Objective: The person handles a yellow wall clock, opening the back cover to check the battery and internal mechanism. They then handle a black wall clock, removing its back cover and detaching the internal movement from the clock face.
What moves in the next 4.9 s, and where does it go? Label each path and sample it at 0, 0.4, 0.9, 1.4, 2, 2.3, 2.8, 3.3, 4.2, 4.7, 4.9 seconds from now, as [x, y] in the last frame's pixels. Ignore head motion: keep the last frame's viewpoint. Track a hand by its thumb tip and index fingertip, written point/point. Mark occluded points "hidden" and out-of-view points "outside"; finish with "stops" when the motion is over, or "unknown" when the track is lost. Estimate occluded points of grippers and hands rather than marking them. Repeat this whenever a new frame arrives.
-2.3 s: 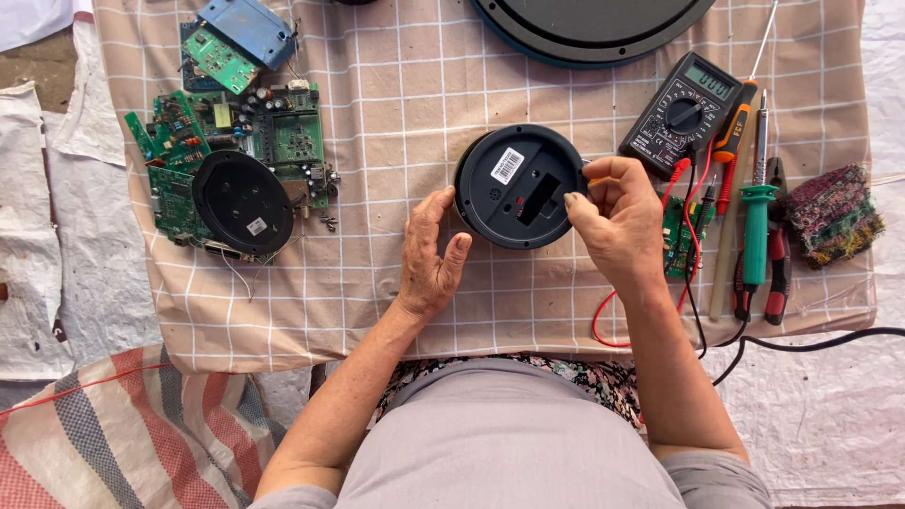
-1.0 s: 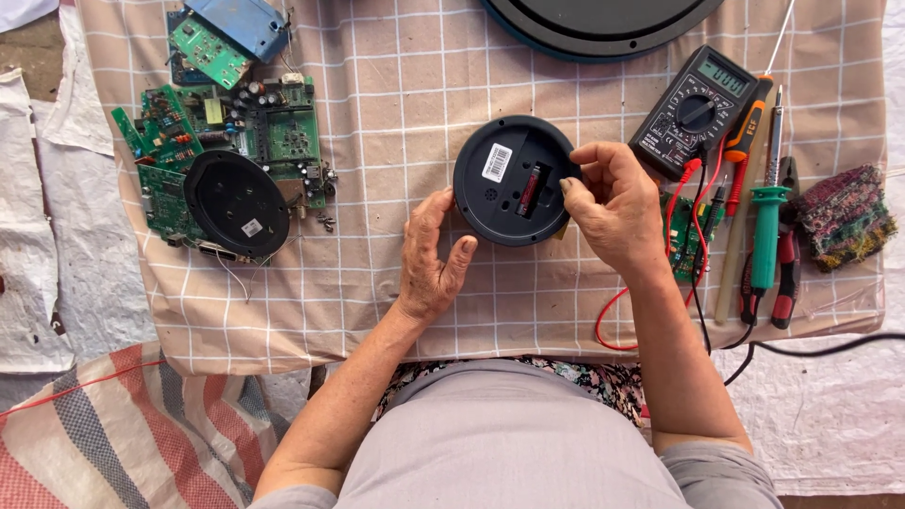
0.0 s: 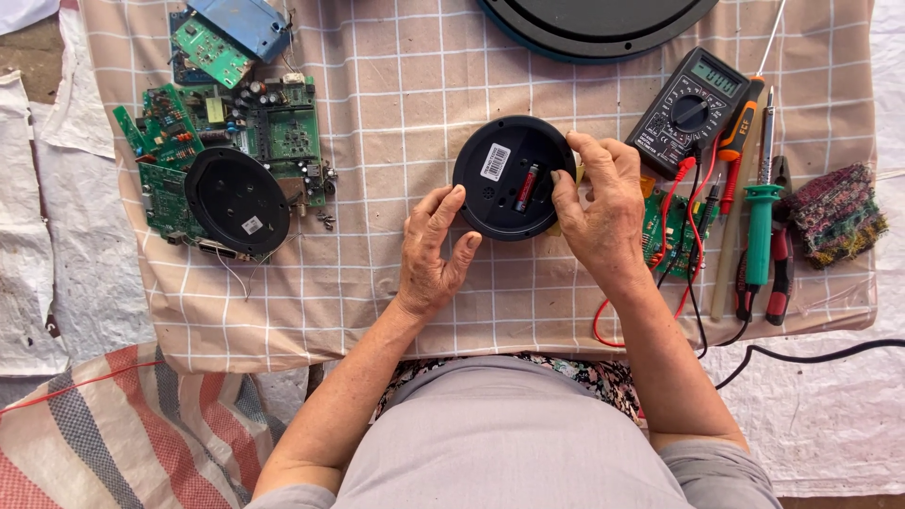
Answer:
yellow round clock: [515, 178] [506, 205] [496, 221] [491, 223] [490, 225] [492, 229] [492, 229] [493, 227] [498, 223] [504, 206] [509, 206]
left hand: [480, 235]/[464, 189] [478, 235]/[445, 183] [453, 223]/[447, 186] [451, 225]/[438, 186] [450, 231]/[436, 188] [455, 228]/[446, 190] [456, 235]/[443, 189] [461, 222]/[444, 187] [482, 229]/[445, 174] [483, 217]/[434, 165] [483, 210]/[447, 166]
right hand: [560, 170]/[570, 131] [546, 216]/[559, 205] [556, 220]/[561, 201] [543, 215]/[547, 200] [543, 218]/[545, 204] [543, 223]/[546, 209] [545, 216]/[546, 203] [541, 218]/[543, 205] [543, 226]/[548, 203] [490, 285]/[489, 219] [491, 261]/[498, 215]

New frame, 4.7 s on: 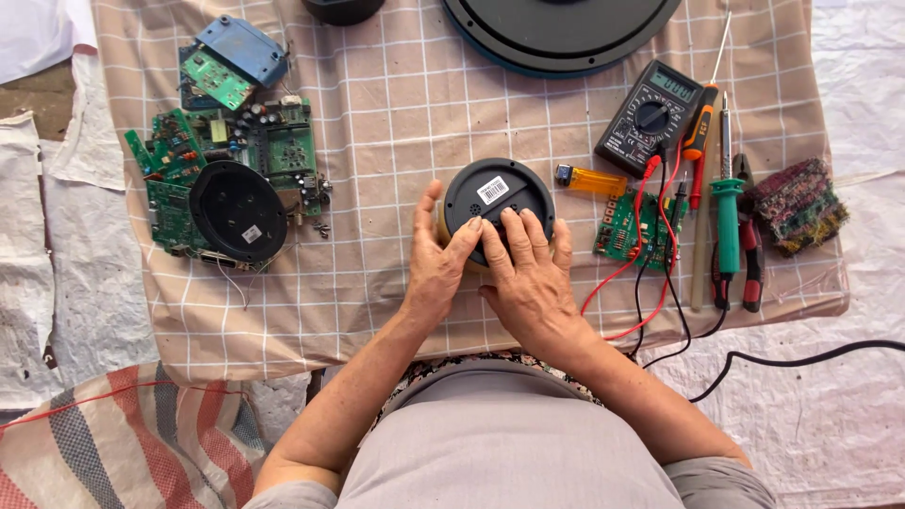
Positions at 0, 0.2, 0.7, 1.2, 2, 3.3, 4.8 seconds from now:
yellow round clock: [496, 212] [501, 212] [501, 204] [490, 185] [500, 170] [490, 167] [487, 158]
left hand: [477, 220]/[432, 180] [477, 214]/[444, 181] [449, 201]/[434, 160] [457, 183]/[433, 129] [468, 195]/[429, 129] [460, 182]/[430, 124] [450, 173]/[422, 117]
right hand: [487, 290]/[482, 222] [487, 267]/[490, 217] [543, 233]/[539, 196] [524, 222]/[523, 165] [514, 225]/[532, 165] [503, 219]/[524, 157] [500, 209]/[521, 152]

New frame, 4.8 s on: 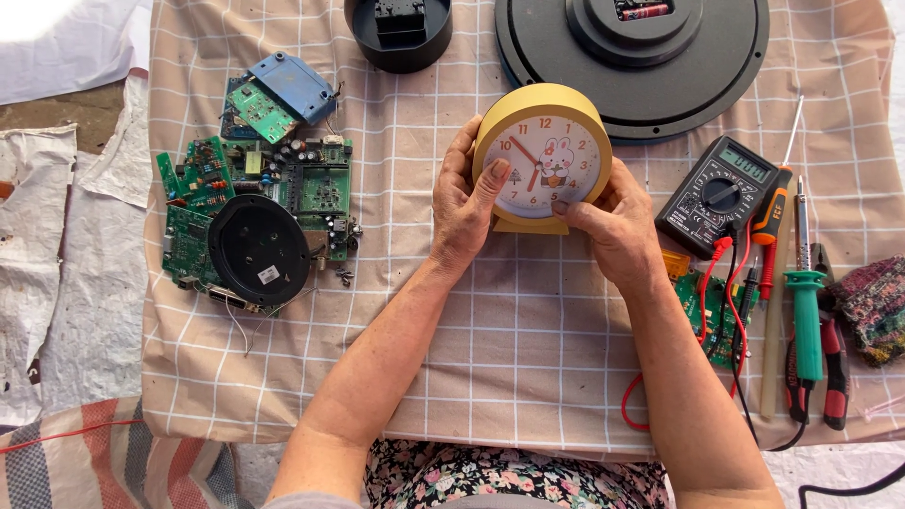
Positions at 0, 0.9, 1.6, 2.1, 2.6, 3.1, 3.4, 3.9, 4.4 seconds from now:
yellow round clock: [542, 157] [537, 157] [537, 156] [536, 156] [535, 157] [533, 151] [525, 169] [515, 166] [525, 182]
left hand: [507, 164]/[482, 116] [497, 156]/[477, 119] [495, 154]/[479, 119] [492, 153]/[478, 119] [494, 154]/[481, 121] [466, 148]/[469, 113] [433, 147]/[511, 140] [425, 145]/[487, 129] [435, 156]/[484, 144]
right hand: [549, 211]/[573, 158] [544, 208]/[565, 158] [545, 206]/[565, 159] [543, 205]/[563, 158] [543, 206]/[563, 158] [528, 218]/[587, 153] [539, 203]/[563, 170] [522, 227]/[536, 180] [561, 197]/[609, 150]

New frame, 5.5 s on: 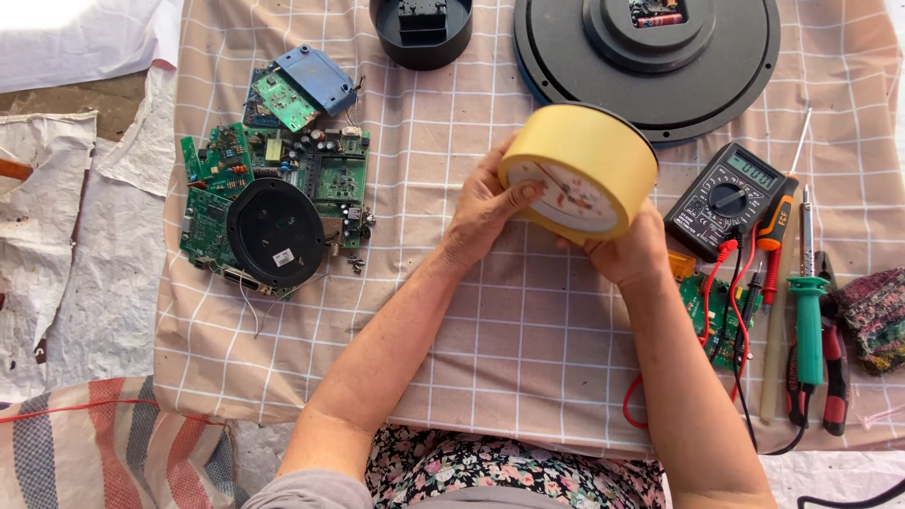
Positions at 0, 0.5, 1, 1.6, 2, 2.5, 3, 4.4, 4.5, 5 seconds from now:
yellow round clock: [578, 173] [538, 122] [528, 96] [491, 66] [483, 89] stops
black cylindrical clock casing: [421, 25] [421, 25] [421, 25] [421, 25] [421, 25] outside [525, 209] [509, 230] [512, 226] [477, 210]
black-rimmed clock dial with movement: [423, 18] [423, 18] [423, 18] [423, 18] [423, 18] outside [520, 206] [526, 204] [549, 198] [591, 184]
left hand: [539, 189]/[528, 128] [515, 154]/[483, 115] [507, 130]/[469, 89] [476, 113]/[443, 58] [409, 75]/[398, 35] [394, 41]/[387, 29] [471, 257]/[485, 246] [466, 188]/[480, 181] [480, 194]/[481, 178] [436, 199]/[454, 174]
right hand: [624, 180]/[590, 179] [592, 183]/[578, 182] [569, 194]/[562, 195] [560, 207]/[559, 196] [561, 209]/[562, 197] [555, 217]/[555, 204] [595, 191]/[580, 200] [526, 231]/[550, 176] [555, 213]/[574, 168] [636, 185]/[601, 172]

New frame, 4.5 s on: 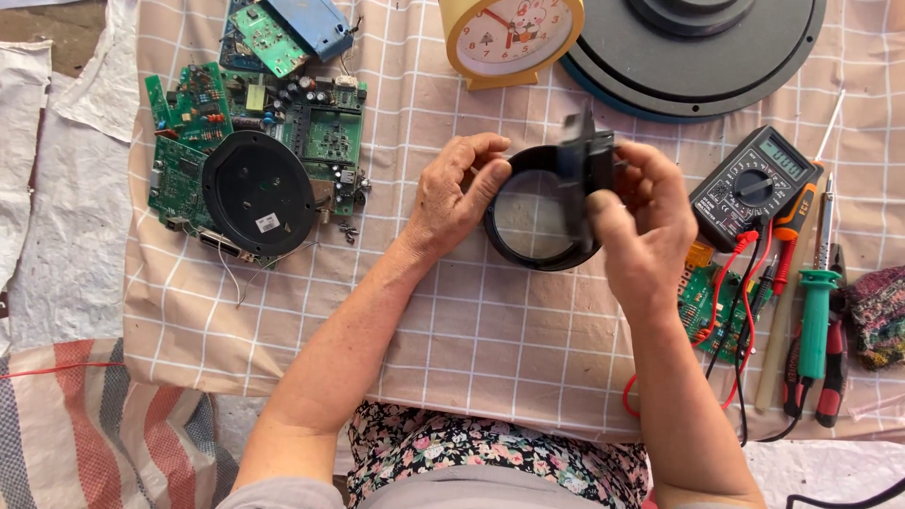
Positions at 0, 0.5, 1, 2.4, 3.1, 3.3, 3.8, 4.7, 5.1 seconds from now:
black cylindrical clock casing: [542, 209] [502, 182] [478, 153] stops
black-rimmed clock dial with movement: [588, 178] [636, 163] [588, 188] [575, 196] [618, 168] [625, 164] [524, 212] [532, 225] [532, 227]
left hand: [506, 165]/[508, 144] [451, 163]/[475, 136] [426, 135]/[439, 114] [522, 192]/[521, 167] [562, 245]/[535, 158] [570, 260]/[541, 165] [457, 193]/[522, 157] [482, 201]/[536, 154] [498, 221]/[537, 154]
right hand: [593, 198]/[623, 145] [690, 170]/[649, 149] [656, 169]/[614, 169] [612, 175]/[601, 176] [663, 149]/[649, 153] [650, 167]/[648, 170] [589, 253]/[561, 194] [510, 240]/[552, 163] [522, 237]/[552, 172]

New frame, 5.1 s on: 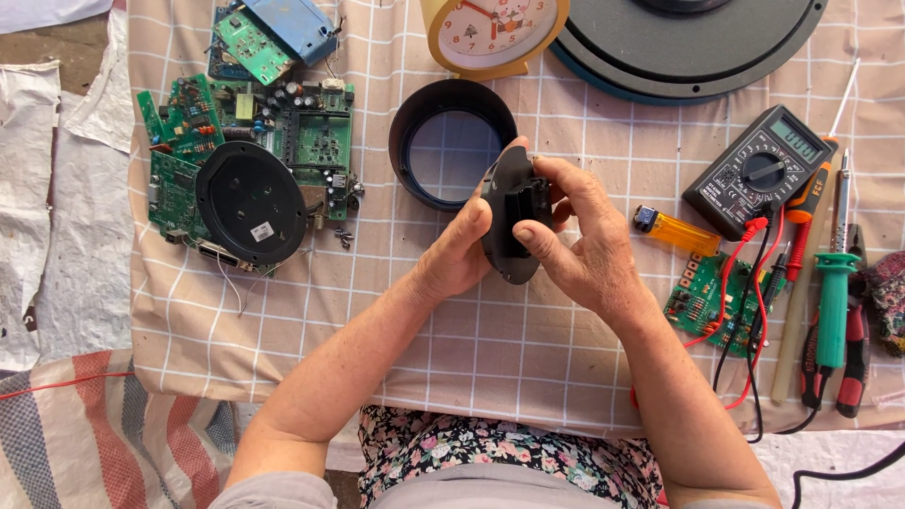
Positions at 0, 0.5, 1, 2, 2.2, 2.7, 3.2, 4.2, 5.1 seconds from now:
black-rimmed clock dial with movement: [515, 215] [521, 218] [530, 220] [544, 222] [560, 227] [565, 222] [559, 222] [545, 227] [540, 227]
left hand: [482, 211]/[523, 139] [488, 206]/[524, 141] [505, 223]/[525, 146] [540, 257]/[535, 150] [527, 226]/[522, 155] [541, 222]/[537, 179] [535, 205]/[518, 156] [523, 196]/[525, 179] [523, 193]/[524, 184]
right hand: [511, 226]/[539, 157] [517, 226]/[541, 165] [532, 223]/[548, 158] [510, 283]/[539, 165] [578, 224]/[566, 159] [635, 166]/[591, 146] [618, 168]/[585, 157] [610, 166]/[573, 165] [588, 172]/[564, 184]

